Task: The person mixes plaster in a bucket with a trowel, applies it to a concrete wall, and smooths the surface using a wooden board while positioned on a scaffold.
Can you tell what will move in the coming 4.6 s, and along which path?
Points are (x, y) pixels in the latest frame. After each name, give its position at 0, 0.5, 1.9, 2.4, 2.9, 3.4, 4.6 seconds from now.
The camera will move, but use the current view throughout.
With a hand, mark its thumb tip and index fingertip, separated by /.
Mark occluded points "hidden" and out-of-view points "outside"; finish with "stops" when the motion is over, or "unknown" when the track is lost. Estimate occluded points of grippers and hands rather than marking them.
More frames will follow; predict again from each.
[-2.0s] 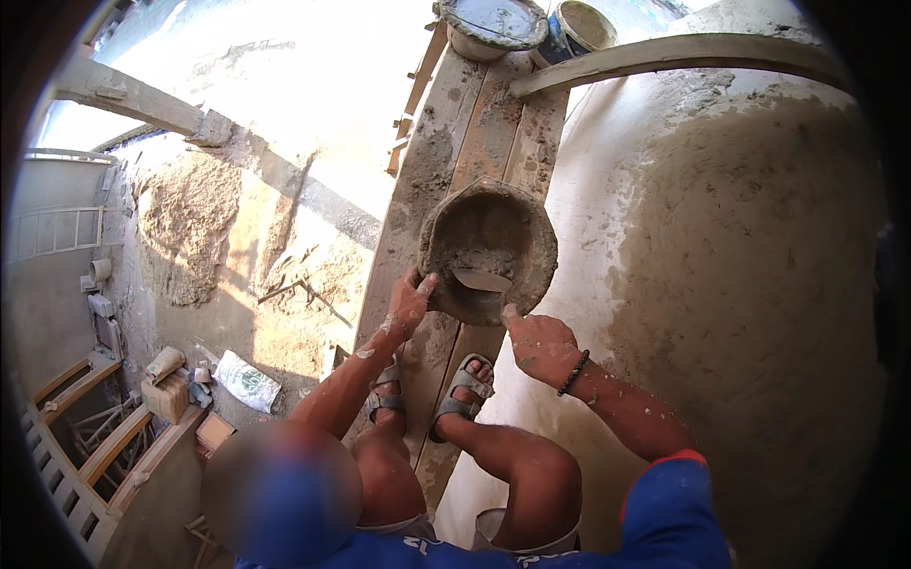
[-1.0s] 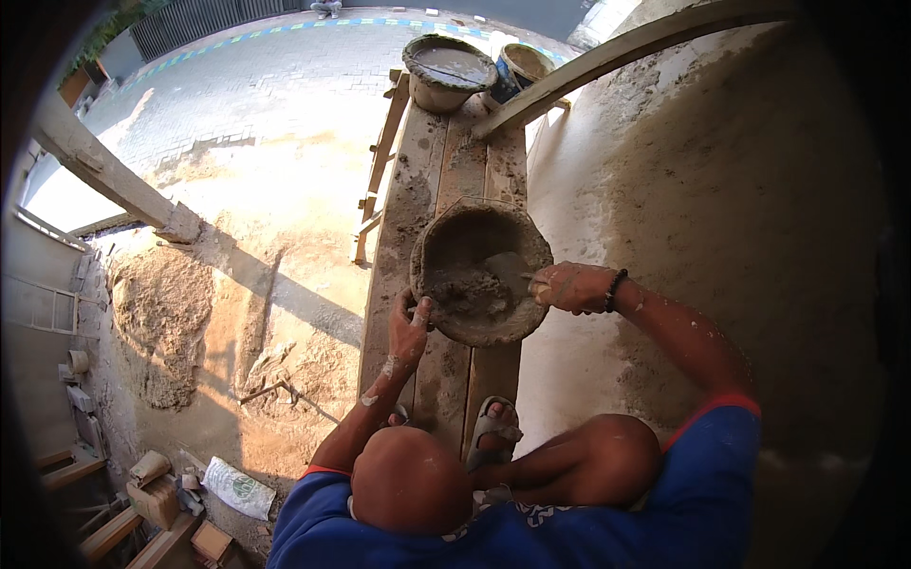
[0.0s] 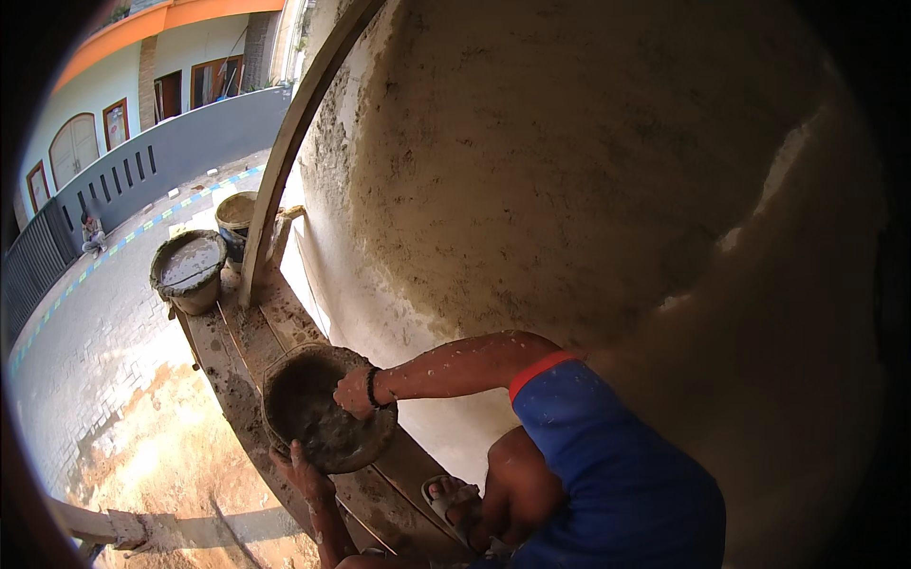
wooden-handled metal trowel: (327, 403) (343, 411) (385, 347) (370, 398) (397, 419) (338, 399) (250, 377)
left hand: (294, 438)/(278, 435) (295, 445)/(282, 438) (295, 445)/(281, 439) (304, 452)/(271, 457) (325, 470)/(287, 469) (327, 469)/(278, 464) (291, 449)/(252, 445)
right hand: (357, 407)/(358, 401) (394, 411)/(392, 404) (423, 365)/(422, 351) (422, 414)/(411, 393) (440, 426)/(446, 432) (393, 411)/(380, 390) (275, 360)/(268, 354)

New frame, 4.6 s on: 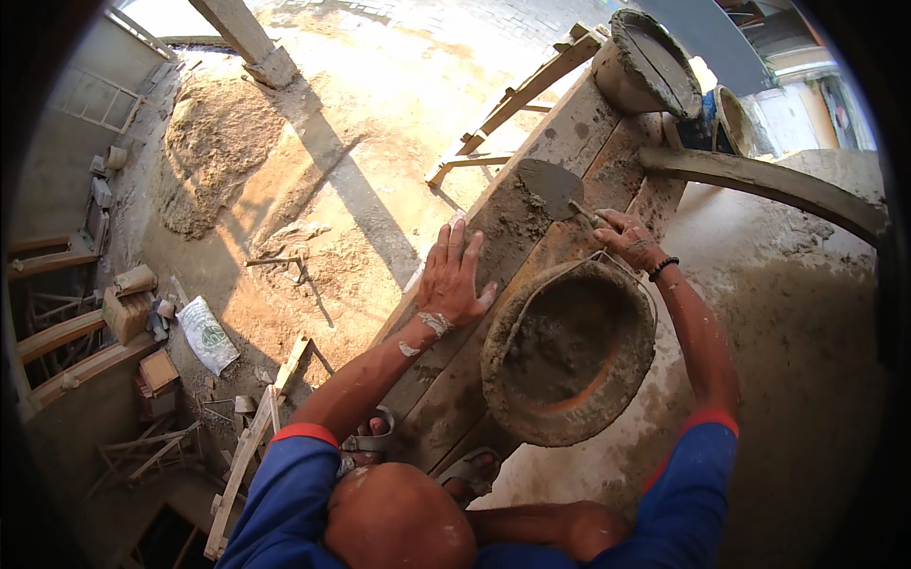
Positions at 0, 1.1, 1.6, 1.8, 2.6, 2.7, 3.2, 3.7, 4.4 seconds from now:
wooden-handled metal trowel: (561, 195) (658, 234) (669, 272) (654, 264) (503, 170) (486, 143) (650, 350) (572, 354) hidden
left hand: (491, 284)/(477, 231) (429, 197)/(394, 166) (445, 298)/(425, 254) (444, 297)/(425, 253) (451, 300)/(427, 256) (452, 298)/(428, 255) (461, 284)/(443, 245) (522, 328)/(521, 292) (520, 357)/(510, 316)
right hand: (598, 232)/(597, 213) (654, 282)/(663, 269) (665, 299)/(665, 296) (650, 291)/(650, 286) (551, 215)/(552, 186) (545, 196)/(545, 167) (697, 420)/(706, 385) (601, 390)/(600, 371) (599, 364)/(599, 361)

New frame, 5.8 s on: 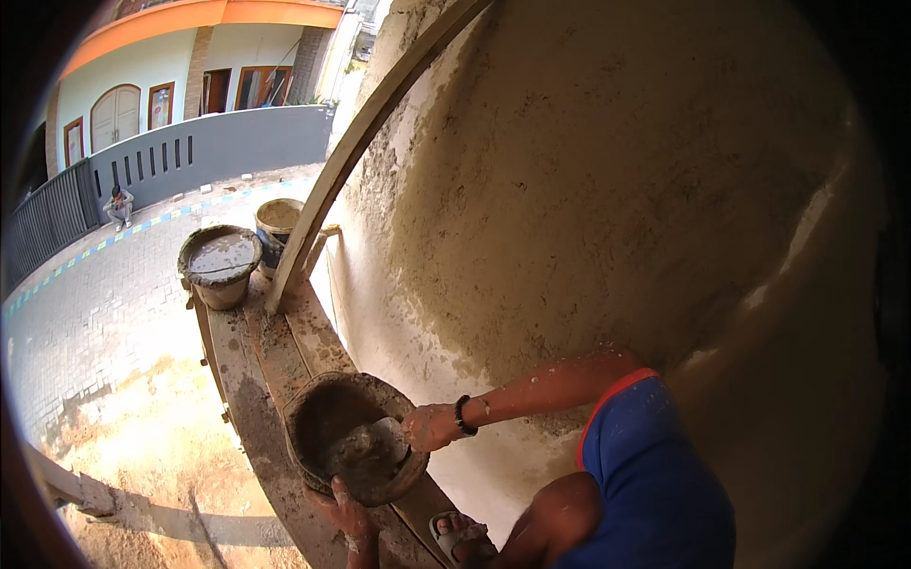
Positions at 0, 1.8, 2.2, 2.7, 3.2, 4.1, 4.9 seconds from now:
wooden-handled metal trowel: (387, 435) (351, 426) (350, 398) (367, 445) (385, 457) (334, 435) (329, 426)
left hand: (329, 482)/(301, 480) (312, 474)/(290, 465) (318, 469)/(296, 459) (322, 464)/(299, 453) (314, 453)/(295, 439) (304, 461)/(285, 442) (311, 460)/(292, 442)
right hand: (411, 446)/(418, 443) (389, 436)/(386, 431) (372, 400)/(376, 396) (401, 453)/(394, 448) (403, 463)/(397, 457) (376, 424)/(371, 422) (361, 427)/(358, 423)

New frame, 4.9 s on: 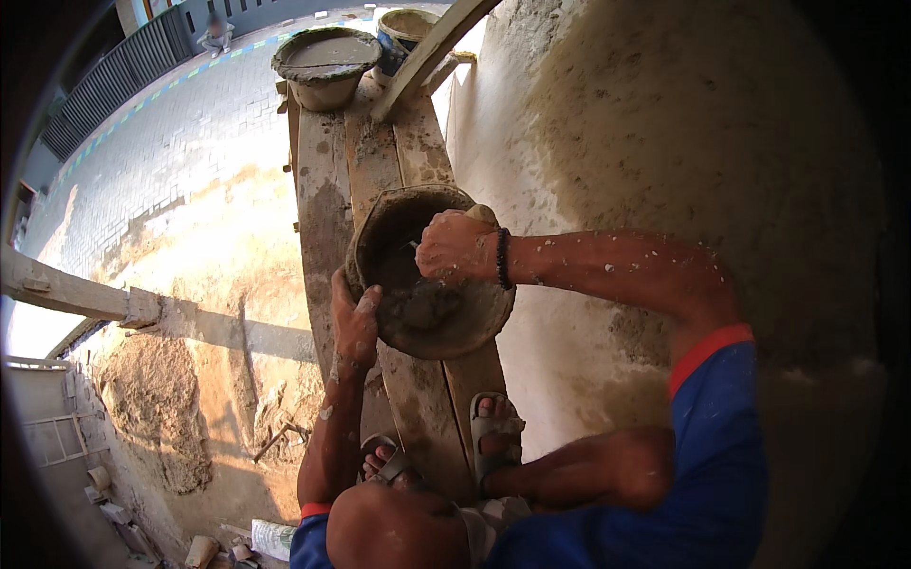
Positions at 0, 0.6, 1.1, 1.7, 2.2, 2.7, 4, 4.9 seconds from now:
plaster-caked mixing bucket: (431, 272) (426, 274) (438, 280) (436, 284) (429, 283) (425, 284) (429, 288) (406, 283)
wooden-handled metal trowel: (413, 253) (438, 236) (468, 286) (476, 309) (452, 275) (435, 300) (451, 326) (423, 275)
left hand: (378, 287)/(363, 262) (374, 288)/(359, 268) (398, 318)/(367, 302) (399, 325)/(369, 313) (389, 324)/(362, 308) (379, 314)/(353, 298) (395, 325)/(368, 305) (344, 259)/(341, 242)
right hand: (450, 265)/(449, 259) (481, 245)/(481, 235) (507, 288)/(505, 283) (493, 325)/(500, 316) (485, 293)/(492, 291) (490, 311)/(482, 301) (472, 316)/(489, 323) (483, 261)/(480, 257)

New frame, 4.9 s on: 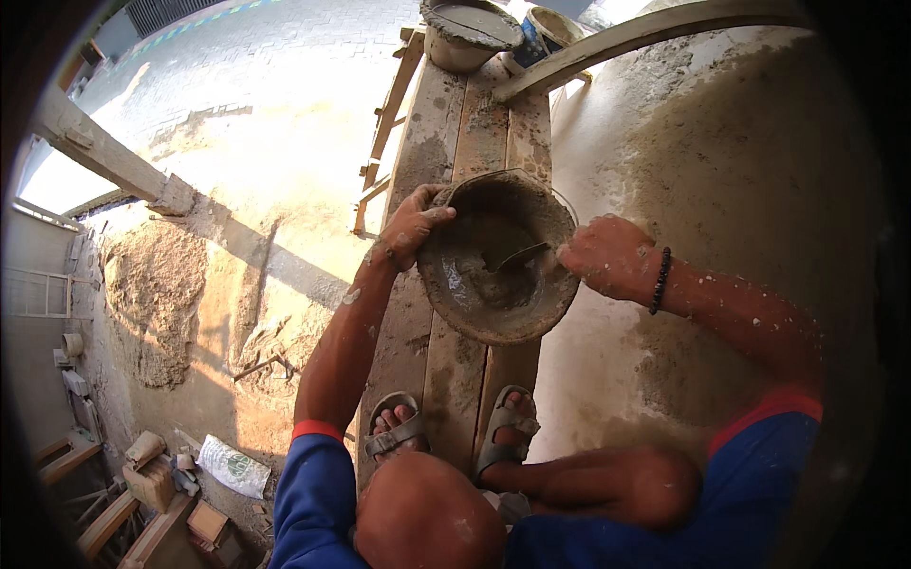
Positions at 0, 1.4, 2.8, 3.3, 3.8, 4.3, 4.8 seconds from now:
plaster-caked mixing bucket: (498, 257) (480, 269) (482, 270) (495, 263) (488, 259) (488, 245) (489, 255)
wooden-handled metal trowel: (525, 256) (475, 276) (511, 252) (501, 233) (498, 260) (503, 226) (511, 267)
left hand: (451, 212)/(448, 195) (415, 225)/(423, 224) (422, 253)/(417, 215) (438, 287)/(418, 246) (431, 247)/(434, 216) (445, 306)/(439, 299) (438, 304)/(437, 299)
right hand: (584, 264)/(582, 260) (514, 299)/(516, 294) (575, 268)/(571, 262) (525, 249)/(528, 244) (548, 268)/(549, 261) (549, 247)/(551, 244) (554, 285)/(557, 279)

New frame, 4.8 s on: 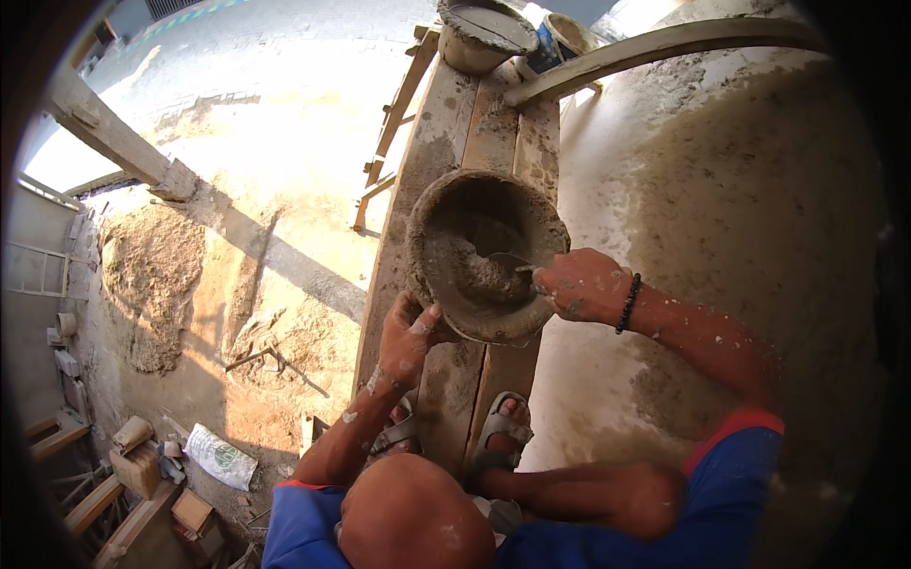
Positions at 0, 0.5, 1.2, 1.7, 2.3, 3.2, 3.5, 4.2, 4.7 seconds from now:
wooden-handled metal trowel: (510, 270) (510, 205) (492, 243) (505, 258) (495, 255) (487, 255) (496, 215) (493, 238) (497, 262)
left hand: (435, 304)/(434, 299) (427, 296)/(425, 280) (424, 296)/(422, 274) (433, 294)/(430, 291) (433, 296)/(431, 290) (423, 291)/(420, 272) (428, 290)/(423, 273) (426, 293)/(420, 290) (397, 254)/(388, 236)
right hand: (552, 290)/(554, 283) (539, 239)/(542, 238) (525, 266)/(525, 263) (543, 289)/(544, 286) (525, 289)/(528, 282) (521, 284)/(522, 278) (534, 247)/(534, 243) (528, 256)/(531, 254) (540, 289)/(543, 281)

